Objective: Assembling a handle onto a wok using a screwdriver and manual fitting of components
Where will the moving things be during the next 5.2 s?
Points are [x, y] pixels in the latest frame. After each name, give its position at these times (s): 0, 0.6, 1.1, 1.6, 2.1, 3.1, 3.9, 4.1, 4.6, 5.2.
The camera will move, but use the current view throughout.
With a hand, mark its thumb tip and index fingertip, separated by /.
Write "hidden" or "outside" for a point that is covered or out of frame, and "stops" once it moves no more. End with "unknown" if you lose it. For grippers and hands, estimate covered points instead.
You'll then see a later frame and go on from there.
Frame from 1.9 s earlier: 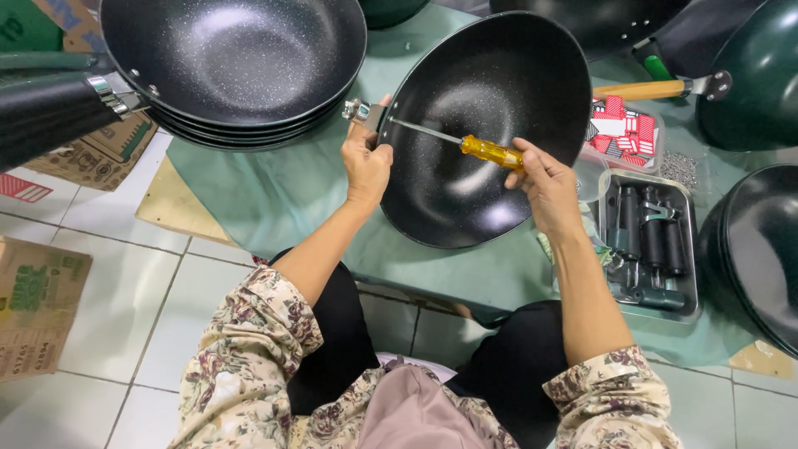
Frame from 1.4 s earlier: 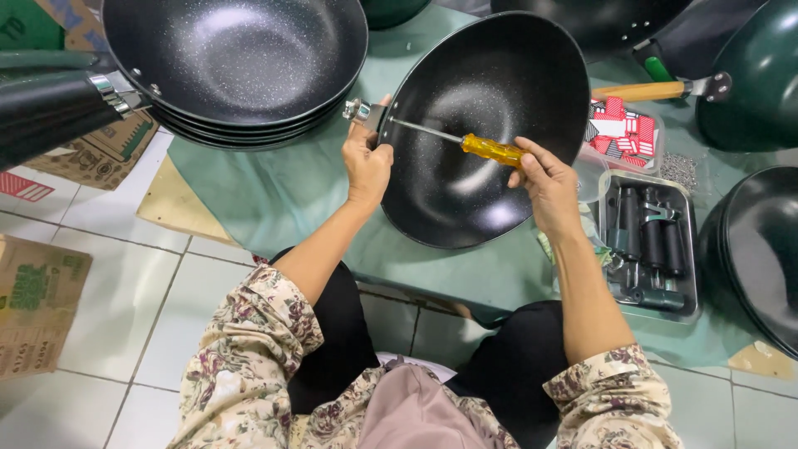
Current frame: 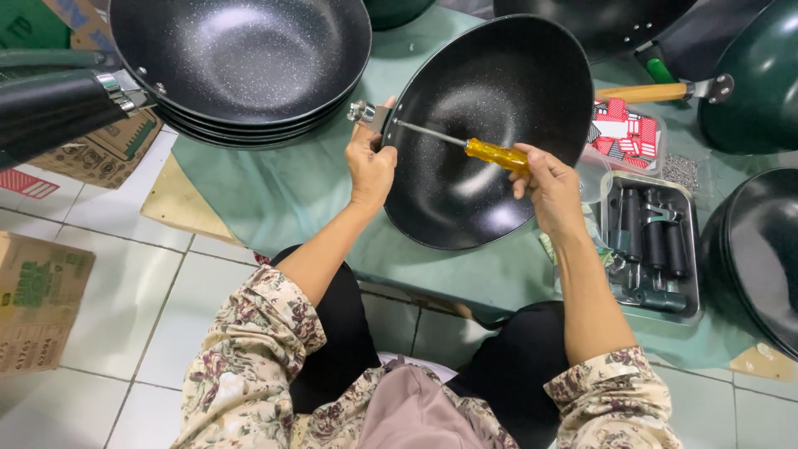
black speckled wok with metal handle bracket: [486, 132] [485, 131] [484, 132] [484, 132] [489, 134] [479, 151] [482, 157] [479, 152] stops
left hand: [390, 160]/[392, 103] [391, 159]/[393, 104] [391, 159]/[391, 104] [392, 159]/[392, 103] [391, 161]/[395, 113] [397, 157]/[407, 118] [394, 156]/[400, 103] [392, 155]/[396, 98] stops
right hand: [535, 150]/[522, 141] [524, 163]/[524, 139] [523, 162]/[523, 138] [532, 153]/[521, 143] [524, 161]/[523, 140] [531, 155]/[521, 143] [548, 150]/[536, 145] [552, 152]/[539, 145] [540, 153]/[529, 147] [537, 154]/[525, 146]

